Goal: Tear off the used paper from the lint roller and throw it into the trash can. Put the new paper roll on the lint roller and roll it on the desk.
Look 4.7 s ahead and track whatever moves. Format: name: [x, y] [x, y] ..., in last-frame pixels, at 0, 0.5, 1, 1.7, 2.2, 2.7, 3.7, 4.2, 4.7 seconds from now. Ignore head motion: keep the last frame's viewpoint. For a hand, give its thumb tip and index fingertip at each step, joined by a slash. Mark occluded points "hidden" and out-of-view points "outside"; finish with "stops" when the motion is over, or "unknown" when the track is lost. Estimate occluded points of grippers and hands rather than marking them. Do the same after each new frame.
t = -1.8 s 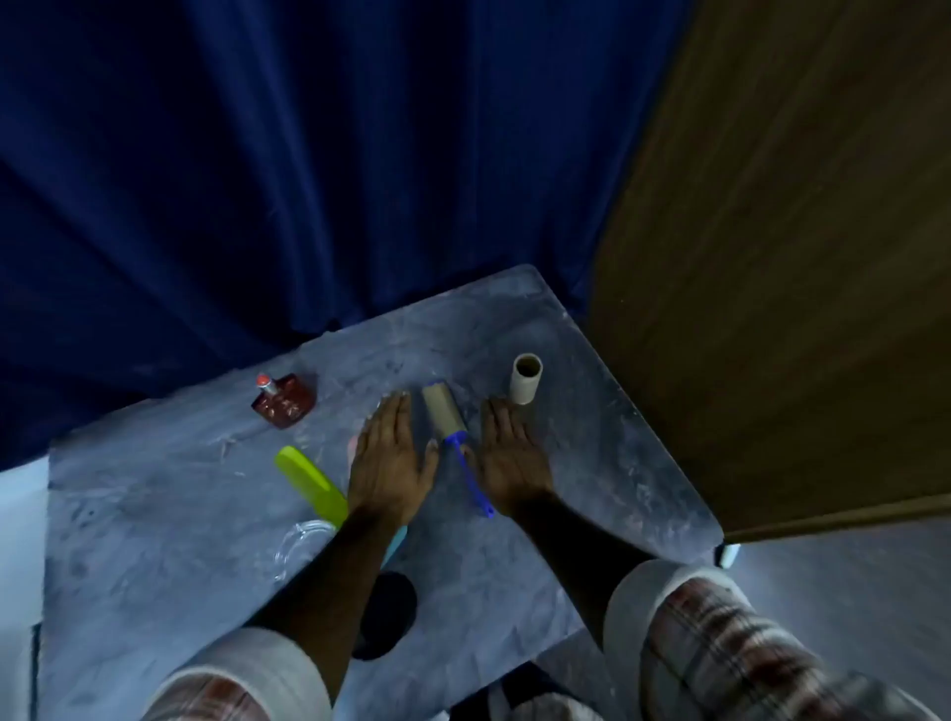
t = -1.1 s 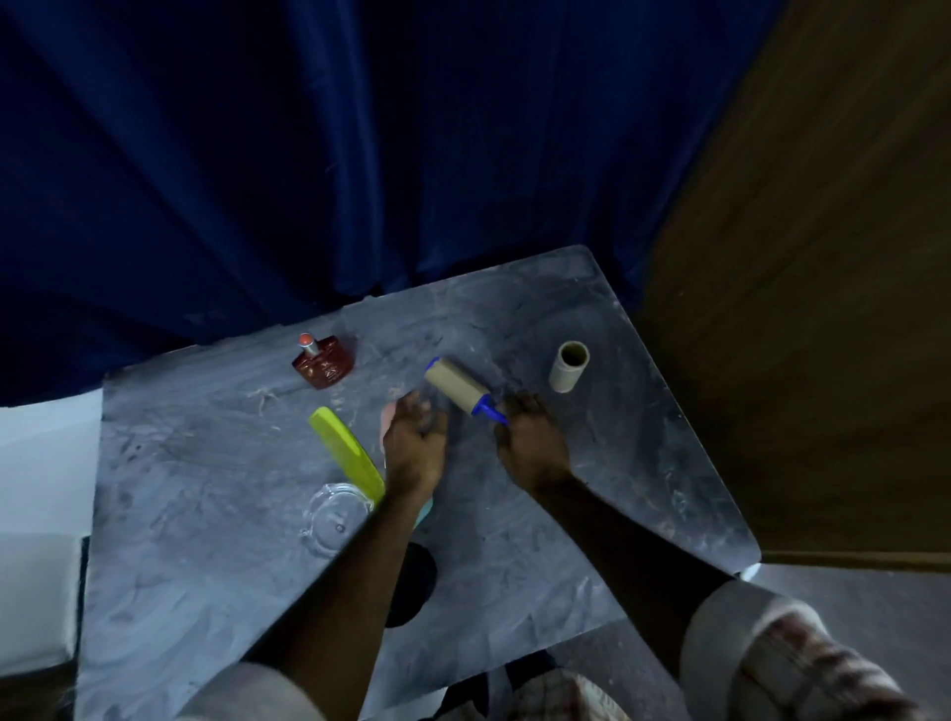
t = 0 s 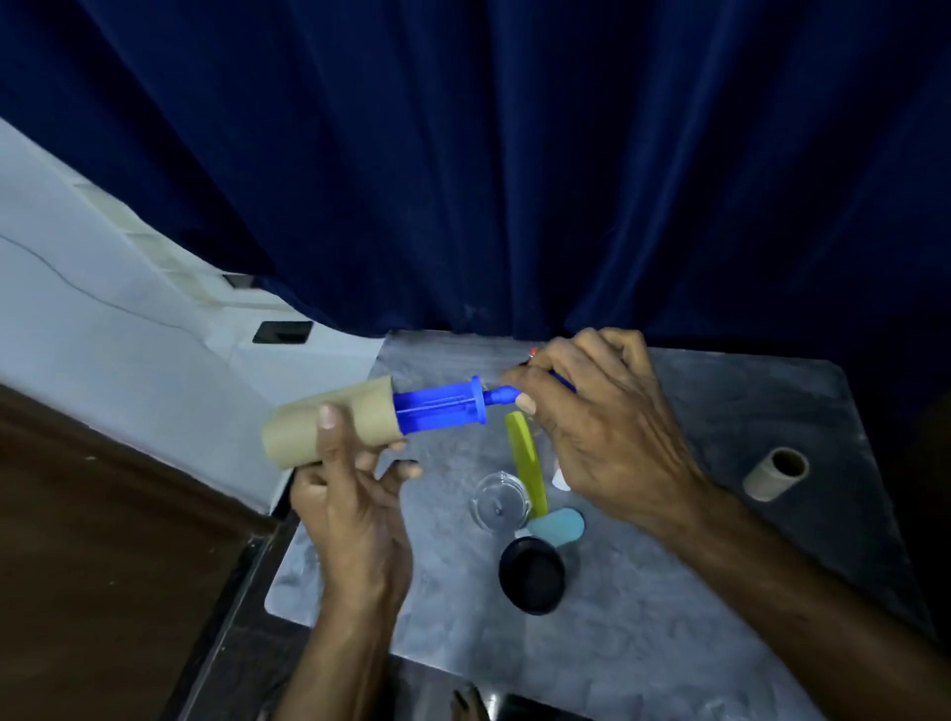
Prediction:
blue lint roller: [487, 397] [278, 462] [105, 547] [45, 566] [60, 591] [81, 664] [182, 641] [141, 628] [185, 558]
brown used paper roll: [333, 422] [137, 525] outside outside outside outside outside hidden hidden
right hand: [533, 385]/[515, 378] [287, 461]/[306, 448] [108, 539]/[134, 519] [51, 554]/[65, 533] [61, 574]/[84, 553] [88, 647]/[88, 635] [188, 629]/[186, 625] [154, 608]/[147, 605] [193, 538]/[202, 538]

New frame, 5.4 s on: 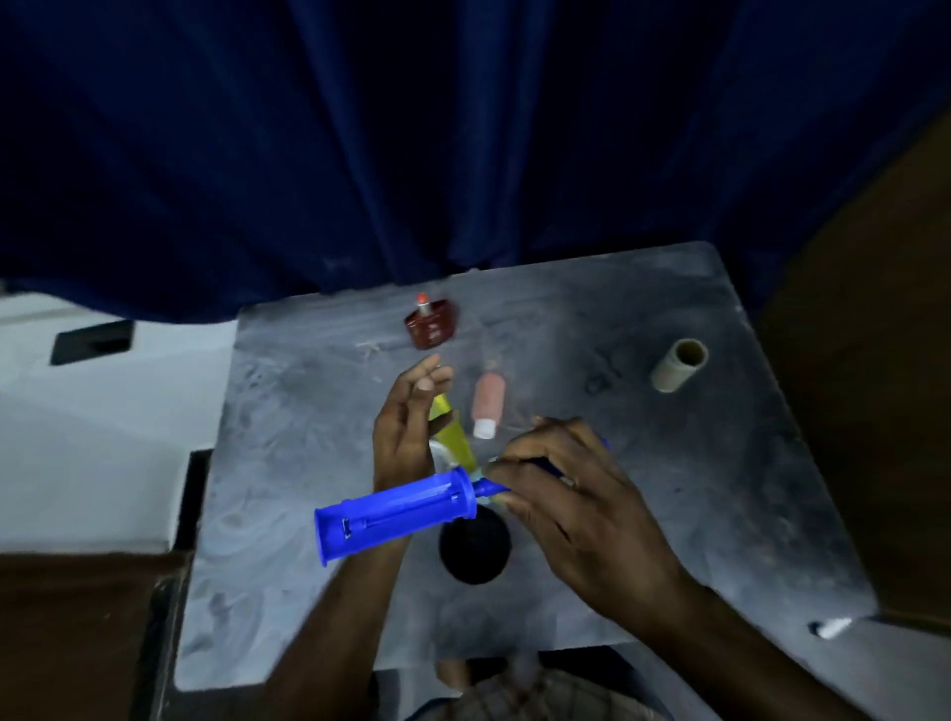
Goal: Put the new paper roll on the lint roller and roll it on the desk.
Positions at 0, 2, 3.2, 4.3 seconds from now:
blue lint roller: [475, 491] [765, 209] [738, 151] [595, 425]
cream new paper roll: [679, 366] hidden hidden [584, 366]
left hand: [421, 387]/[436, 366] [458, 212]/[420, 232] [463, 238]/[517, 226] [560, 376]/[558, 370]
right hand: [512, 485]/[497, 469] [814, 208]/[785, 168] [767, 141]/[733, 125] [594, 429]/[600, 437]

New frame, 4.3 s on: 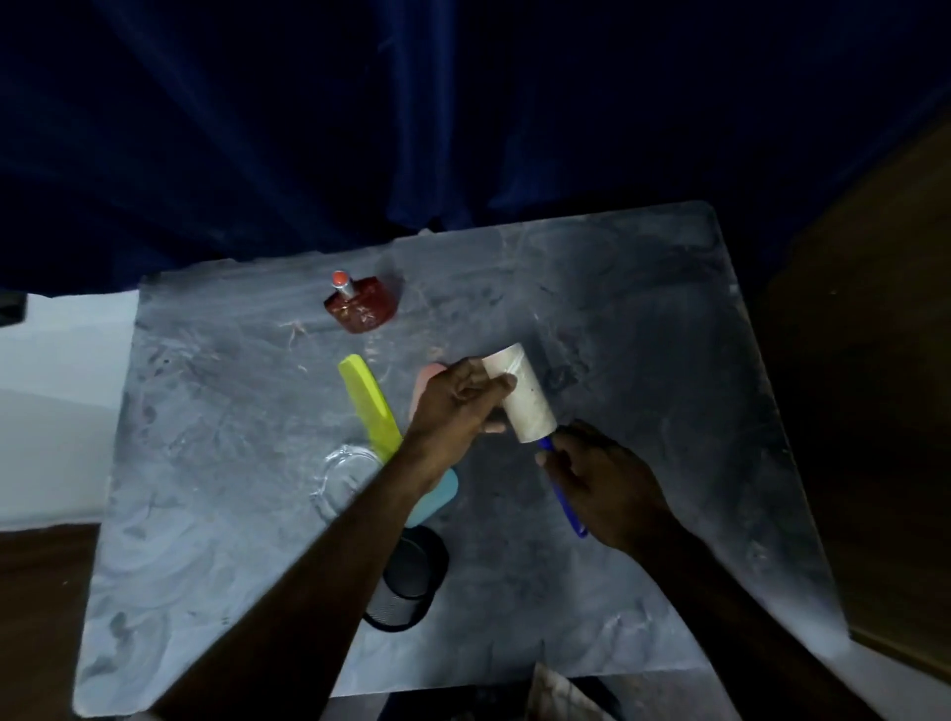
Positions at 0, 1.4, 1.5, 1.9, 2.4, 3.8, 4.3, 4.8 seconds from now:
blue lint roller: [545, 443] [639, 373] [657, 371] [717, 378] [667, 367] [625, 359] [638, 357] [651, 354]
cream new paper roll: [520, 392] [630, 331] [650, 328] [724, 336] [668, 325] [617, 318] [635, 316] [653, 313]
left hand: [506, 383]/[503, 375] [548, 444]/[502, 392] stops
right hand: [543, 451]/[551, 456] [638, 380]/[645, 383] [656, 379]/[664, 383] [719, 398]/[723, 394] [673, 396]/[671, 386] [617, 361]/[629, 377] unknown

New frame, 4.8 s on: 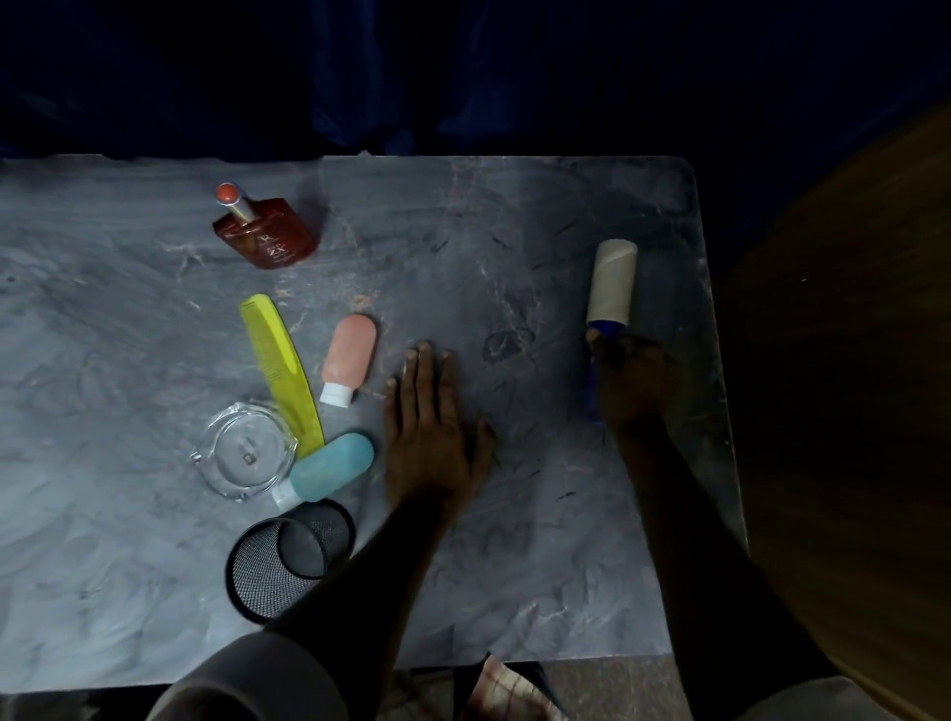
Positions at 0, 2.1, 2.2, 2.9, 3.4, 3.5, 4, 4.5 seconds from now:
blue lint roller: [605, 327] [608, 317] [573, 312] [481, 322] [531, 315] [541, 314] [588, 308] [467, 316]
cream new paper roll: [612, 281] [616, 271] [573, 264] [464, 277] [524, 270] [536, 269] [594, 262] [450, 268]
right hand: [598, 343]/[602, 344] [605, 328]/[612, 342] [567, 318]/[580, 332] [474, 327]/[498, 341] unknown

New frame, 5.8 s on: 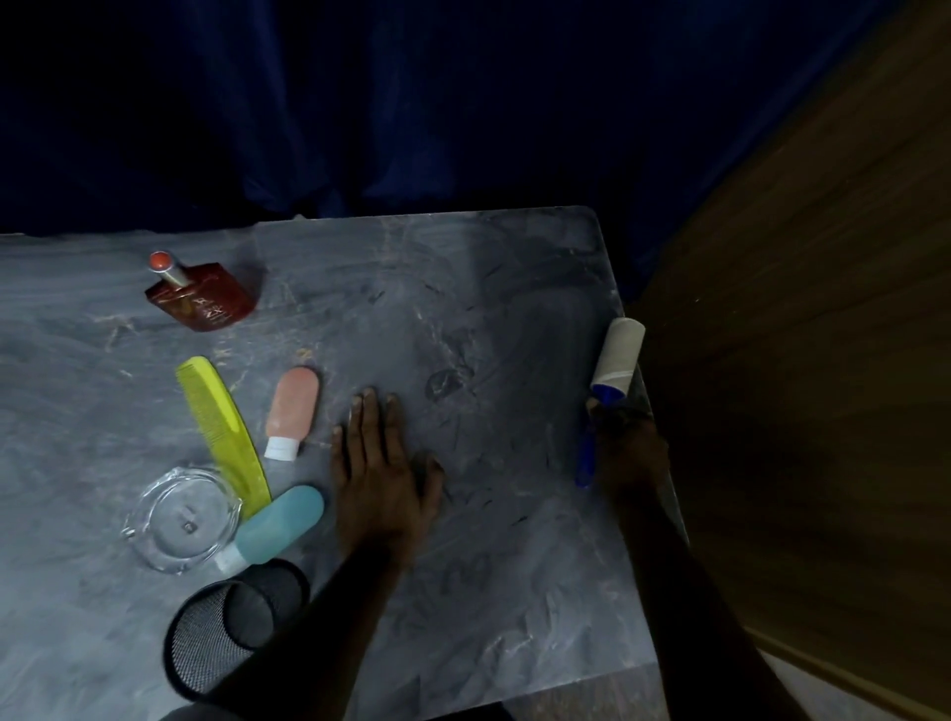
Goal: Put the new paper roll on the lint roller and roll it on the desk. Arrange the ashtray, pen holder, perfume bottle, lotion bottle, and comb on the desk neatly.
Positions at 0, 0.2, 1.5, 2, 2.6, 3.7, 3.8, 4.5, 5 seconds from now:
blue lint roller: [606, 394] [604, 382] [467, 383] [451, 386] [299, 404] stops
cream new paper roll: [618, 355] [610, 343] [460, 337] [442, 339] [276, 356] stops
clear glass ashtray: [183, 517] [183, 517] [183, 517] [183, 517] [182, 516] outside outside outside outside
left hand: [427, 458]/[383, 401] [426, 458]/[382, 402] [432, 442]/[392, 380] [342, 528]/[335, 459] [145, 520]/[139, 502] outside outside outside outside
right hand: [599, 409]/[602, 423] [600, 403]/[610, 403] [445, 390]/[486, 403] [439, 412]/[484, 422] [224, 491]/[252, 481] outside/[35, 345] outside/[37, 339] [8, 346]/[45, 333] [35, 377]/[67, 377]

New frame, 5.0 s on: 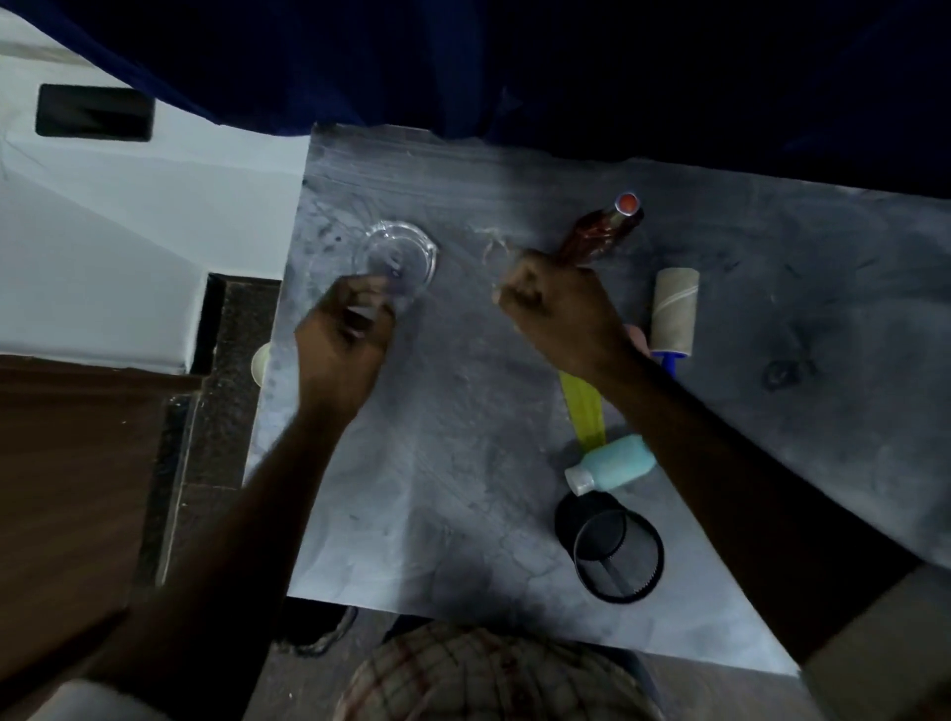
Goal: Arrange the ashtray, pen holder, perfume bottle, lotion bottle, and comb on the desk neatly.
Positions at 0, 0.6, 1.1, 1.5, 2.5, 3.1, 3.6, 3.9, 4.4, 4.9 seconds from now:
black mesh pen holder: [609, 546] [613, 550] [527, 519] [404, 353] [375, 347] stops
red perfume bottle: [599, 233] [599, 233] [599, 233] [599, 233] [599, 233] [599, 233] [599, 233] [596, 233] [505, 239] [465, 246]
left hand: [385, 301]/[382, 285] [606, 612]/[592, 507] [522, 568]/[504, 484] [415, 399]/[368, 338] [390, 385]/[335, 337] [411, 453]/[376, 424] [571, 304]/[567, 264] [601, 262]/[566, 219] [499, 286]/[464, 234] [468, 290]/[427, 238]
right hand: [501, 292]/[515, 296] [661, 567]/[648, 517] [575, 562]/[570, 487] [426, 399]/[435, 319] [395, 387]/[399, 311] [536, 372]/[549, 315] [651, 284]/[656, 256] [623, 250]/[637, 198] [507, 262]/[512, 215] [475, 266]/[476, 228]

